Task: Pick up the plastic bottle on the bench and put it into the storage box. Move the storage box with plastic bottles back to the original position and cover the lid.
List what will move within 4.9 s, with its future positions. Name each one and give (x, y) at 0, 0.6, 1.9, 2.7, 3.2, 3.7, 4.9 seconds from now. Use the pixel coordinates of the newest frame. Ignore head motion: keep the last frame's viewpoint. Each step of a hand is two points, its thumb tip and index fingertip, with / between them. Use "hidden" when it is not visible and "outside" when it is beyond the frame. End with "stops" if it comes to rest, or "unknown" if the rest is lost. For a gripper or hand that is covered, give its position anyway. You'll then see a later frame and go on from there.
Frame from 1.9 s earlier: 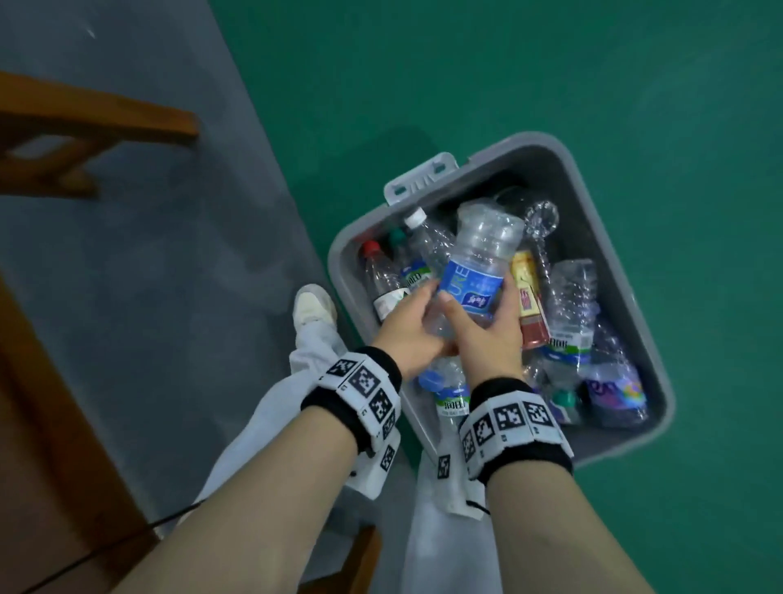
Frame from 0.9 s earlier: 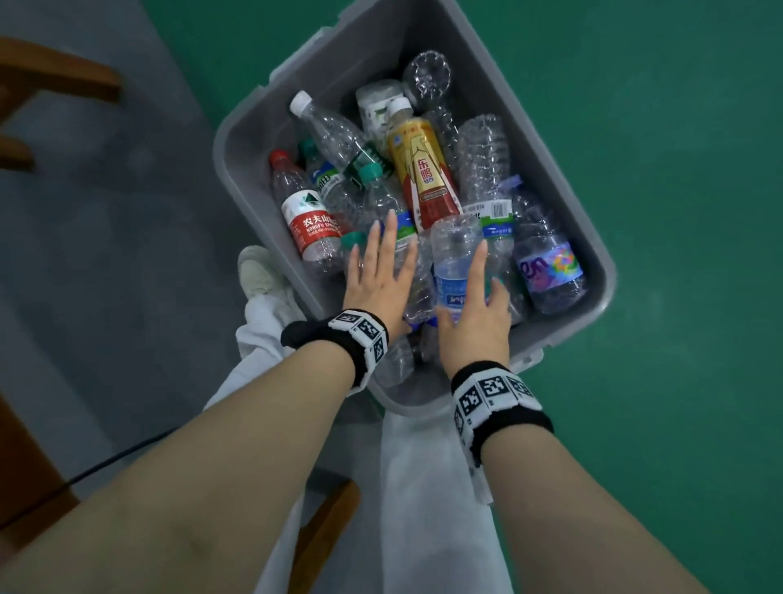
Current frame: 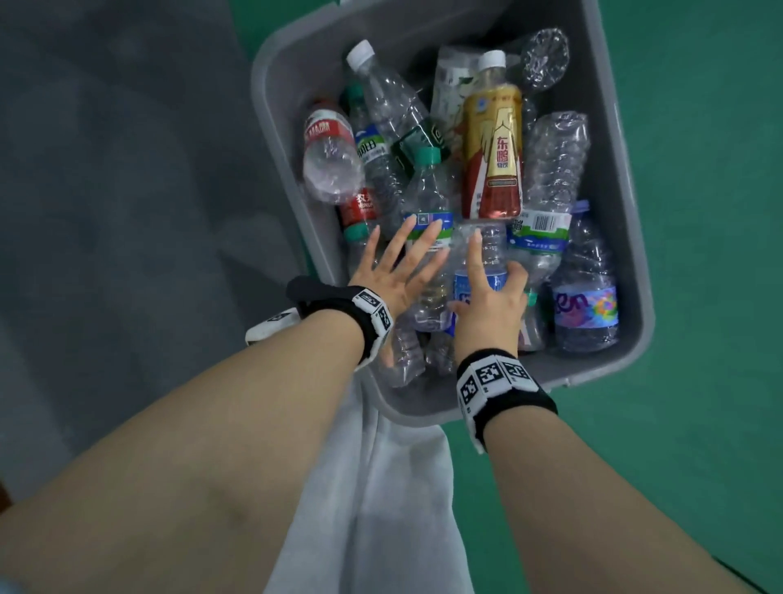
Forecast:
clear plastic bottle with blue label and blue cap: (480, 282) (484, 305) (484, 305) (484, 305) (481, 310) (519, 370) hidden
gray plastic storage box: (453, 196) (453, 196) (453, 196) (459, 189) (458, 195) (490, 224) hidden
left hand: (393, 372)/(440, 242) (426, 285)/(397, 183) (424, 331)/(316, 265) (379, 249)/(300, 261) (294, 175)/(298, 243) (255, 164)/(231, 237) unknown
right hand: (469, 306)/(481, 232) (466, 237)/(535, 175) (498, 335)/(534, 191) (512, 201)/(608, 112) (541, 177)/(620, 147) (670, 140)/outside unknown

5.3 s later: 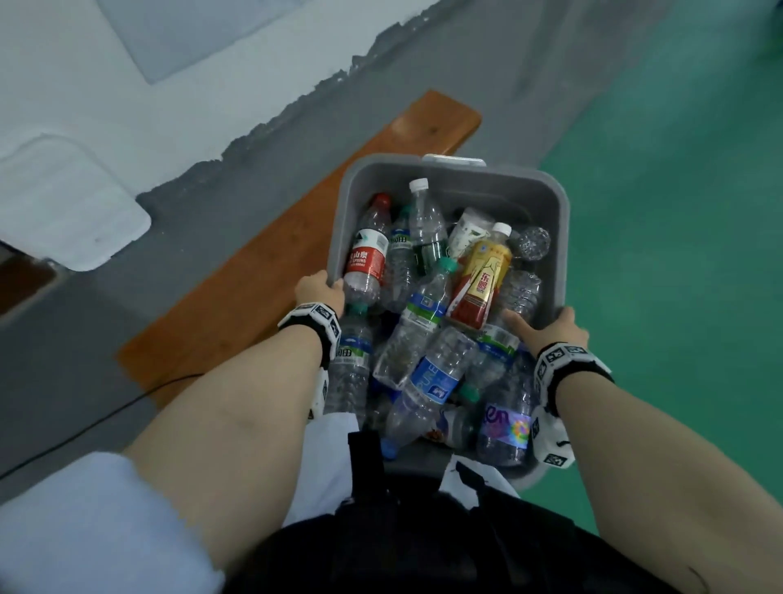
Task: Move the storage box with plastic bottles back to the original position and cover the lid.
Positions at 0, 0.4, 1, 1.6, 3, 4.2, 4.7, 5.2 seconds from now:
clear plastic bottle with blue label and blue cap: (431, 385) (320, 502) (174, 579) outside outside outside (17, 229) (83, 275)
gray plastic storage box: (443, 321) (333, 408) (160, 476) outside outside outside (31, 222) (87, 263)
left hand: (337, 279)/(324, 282) (201, 385)/(194, 388) outside outside outside outside outside (14, 295)/(15, 307)
right hand: (500, 313)/(557, 312) (390, 392)/(460, 363) (222, 424)/(294, 355) (36, 476)/(95, 382) outside outside/(33, 127) (46, 186)/(92, 173) (99, 236)/(130, 222)

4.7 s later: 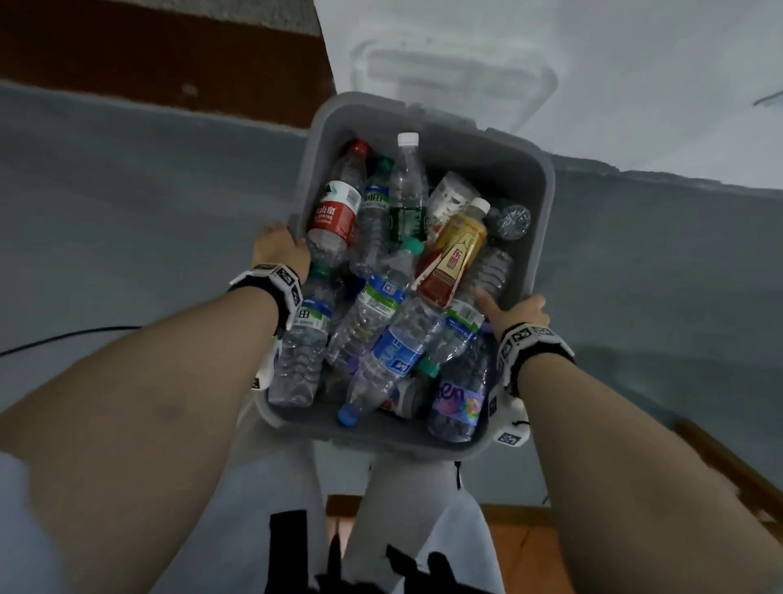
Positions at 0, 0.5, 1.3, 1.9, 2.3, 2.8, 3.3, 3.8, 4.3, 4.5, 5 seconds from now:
clear plastic bottle with blue label and blue cap: (393, 355) (378, 328) (380, 317) (380, 317) (380, 317) (380, 317) (380, 317) (380, 317) (380, 317) (380, 317) hidden
gray plastic storage box: (406, 277) (390, 267) (392, 262) (383, 287) stops
white plastic box lid: (450, 83) (450, 83) (450, 83) (450, 83) (453, 92) (447, 117) (425, 193) (418, 202) (397, 240) (396, 253) (392, 277)
left hand: (298, 235)/(282, 236) (302, 257)/(291, 265) (324, 263)/(310, 256) (370, 166)/(363, 166) (404, 60)/(404, 58) (395, 66)/(396, 73) (389, 178)/(390, 184) (391, 214)/(394, 207) (391, 275)/(399, 259) (385, 310)/(394, 268) (368, 340)/(390, 288)
right hand: (476, 289)/(535, 303) (435, 277)/(474, 281) (442, 280)/(461, 284) (444, 164)/(461, 150) (455, 98)/(467, 68) (459, 113)/(454, 81) (414, 204)/(415, 208) (408, 237)/(411, 240) (375, 330)/(378, 330) (369, 341)/(371, 343) (375, 352)/(379, 375)

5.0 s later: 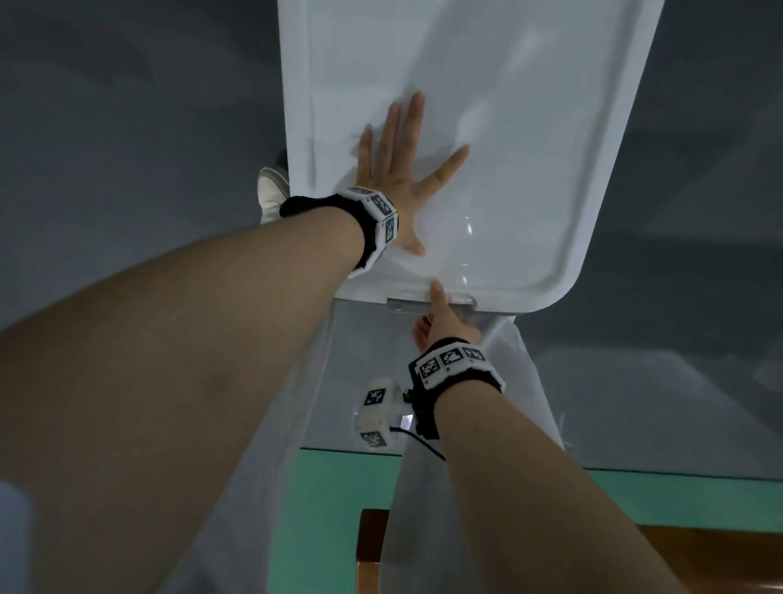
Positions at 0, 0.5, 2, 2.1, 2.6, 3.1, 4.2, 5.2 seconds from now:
white plastic box lid: (455, 129) (453, 139) (448, 141) (451, 137) (460, 87) (462, 102) (452, 110) (463, 105)
left hand: (417, 253)/(463, 141) (414, 265)/(455, 164) (414, 262)/(455, 161) (415, 261)/(454, 160) (433, 212)/(470, 125) (451, 99)/outside (447, 92)/outside (446, 97)/outside
right hand: (431, 275)/(437, 312) (422, 291)/(426, 300) (420, 291)/(422, 303) (417, 288)/(427, 310) (468, 222)/(462, 231) outside outside outside

